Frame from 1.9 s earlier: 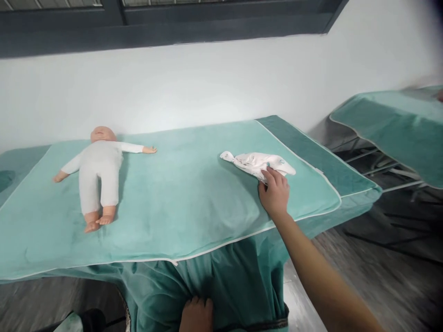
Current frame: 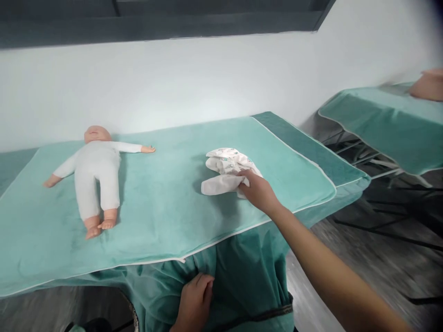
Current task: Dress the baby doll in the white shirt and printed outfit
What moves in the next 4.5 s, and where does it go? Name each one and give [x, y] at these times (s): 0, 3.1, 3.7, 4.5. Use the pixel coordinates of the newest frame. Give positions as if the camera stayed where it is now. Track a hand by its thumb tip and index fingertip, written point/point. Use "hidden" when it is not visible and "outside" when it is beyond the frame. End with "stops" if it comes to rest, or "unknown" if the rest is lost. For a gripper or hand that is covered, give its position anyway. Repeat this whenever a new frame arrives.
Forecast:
white baby shirt: [223, 184] [178, 218] [178, 205] [154, 268]
printed baby outfit: [232, 161] [232, 204] [232, 204] [285, 187]
right hand: [239, 184]/[234, 178] [226, 207]/[216, 183] [206, 195]/[205, 190] [241, 196]/[239, 171]

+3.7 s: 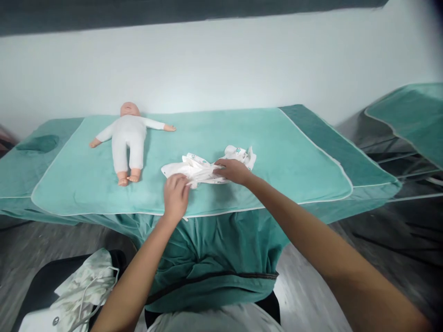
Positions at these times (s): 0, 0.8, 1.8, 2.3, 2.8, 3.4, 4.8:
white baby shirt: [190, 171] [171, 190] [205, 189] [194, 177] [199, 175] [187, 176] [201, 150]
printed baby outfit: [239, 157] [286, 163] [281, 160] stops
left hand: [188, 183]/[189, 182] [168, 157]/[173, 149] [160, 161]/[168, 152] [136, 168]/[143, 159] [155, 154]/[156, 149] [157, 159]/[153, 161] [190, 141]/[186, 133]
right hand: [215, 169]/[215, 166] [245, 168]/[248, 148] [233, 158]/[212, 136] [236, 151]/[226, 146] [235, 168]/[229, 161] [219, 166]/[212, 165] [209, 138]/[209, 130]

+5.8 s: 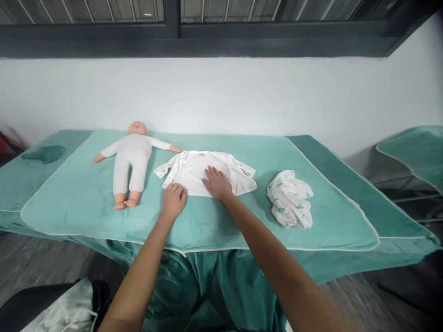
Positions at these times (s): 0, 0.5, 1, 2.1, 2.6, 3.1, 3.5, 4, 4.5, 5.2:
left hand: [186, 189]/[186, 192] [182, 190]/[183, 192] [181, 189]/[181, 195] [181, 188]/[180, 194] [169, 183]/[164, 174] [160, 174]/[156, 164] [169, 175]/[170, 170] [168, 175]/[168, 173] stops
right hand: [204, 179]/[205, 170] [226, 198]/[223, 195] [244, 180]/[244, 181] [259, 164]/[260, 155] [256, 166]/[252, 163] [257, 180]/[253, 177] [245, 183]/[238, 176] [190, 165]/[195, 157] [182, 164]/[184, 158] [201, 162]/[198, 157]

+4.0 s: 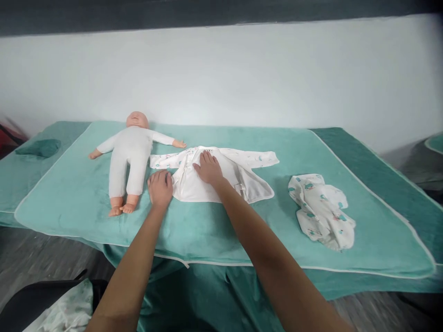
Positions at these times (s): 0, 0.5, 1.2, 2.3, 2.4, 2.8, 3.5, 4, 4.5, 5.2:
left hand: [169, 175]/[170, 173] [169, 175]/[167, 172] [170, 175]/[168, 174] [176, 186]/[180, 177] [176, 185]/[180, 176] [182, 181]/[179, 178] [182, 182]/[179, 178] [179, 180]/[177, 184] [176, 180]/[174, 174] [185, 188]/[187, 183]
right hand: [195, 164]/[201, 154] [186, 163]/[188, 155] [207, 160]/[204, 154] [193, 156]/[196, 149] [193, 155]/[197, 149] [190, 156]/[197, 147] [195, 152]/[196, 149] [198, 150]/[201, 148] [194, 151]/[195, 146] [197, 152]/[195, 151]

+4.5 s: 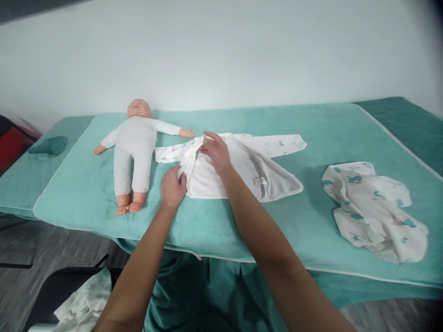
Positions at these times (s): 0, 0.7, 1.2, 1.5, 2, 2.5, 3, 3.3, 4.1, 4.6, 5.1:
baby doll: [136, 141] [136, 141] [136, 141] [136, 141] [136, 141] [136, 141] [136, 141] [136, 141] [142, 147] [146, 146] [229, 164]
white baby shirt: [230, 167] [232, 167] [225, 167] [225, 168] [220, 169] [221, 170] [223, 171] [222, 170] [195, 167] stops
left hand: [183, 174]/[181, 168] [193, 183]/[196, 178] [177, 174]/[180, 173] [174, 174]/[176, 171] [172, 174]/[173, 168] [175, 173]/[177, 170] [172, 171]/[173, 169] [172, 172]/[175, 170] [131, 153]/[123, 144] [124, 150]/[120, 142] [222, 168]/[203, 152]
right hand: [203, 141]/[204, 135] [205, 141]/[203, 141] [199, 150]/[193, 141] [208, 154]/[207, 145] [229, 153]/[235, 142] [195, 161]/[198, 149] [181, 190]/[179, 174] [185, 211]/[178, 193] [135, 124]/[145, 121] [133, 113]/[141, 109] [225, 116]/[231, 112]

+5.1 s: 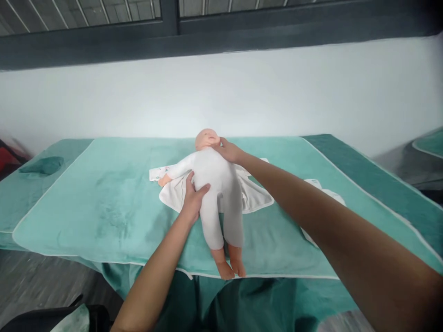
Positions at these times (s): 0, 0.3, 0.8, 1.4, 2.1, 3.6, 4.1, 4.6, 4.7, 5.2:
baby doll: [215, 182] [218, 182] [220, 183] [219, 184] [218, 188] [213, 182] [212, 180] [207, 182] [205, 180] [198, 178]
white baby shirt: [246, 192] [246, 192] [180, 190] [193, 191] [191, 190] [216, 184] [235, 192] [237, 193] [235, 192] [233, 185]
left hand: [209, 183]/[194, 171] [207, 181]/[199, 173] [194, 182]/[199, 177] [177, 170]/[178, 171] [181, 170]/[183, 172] [211, 167]/[213, 166] [239, 164]/[240, 159] [242, 170]/[247, 168] [238, 164]/[244, 162] [226, 162]/[230, 161]
right hand: [210, 144]/[215, 141] [216, 150]/[216, 140] [180, 176]/[185, 172] [184, 164]/[191, 166] [188, 165]/[193, 165] [225, 169]/[226, 160] [256, 159]/[256, 161] [264, 153]/[263, 154] [259, 155]/[259, 158] [253, 161]/[251, 160]

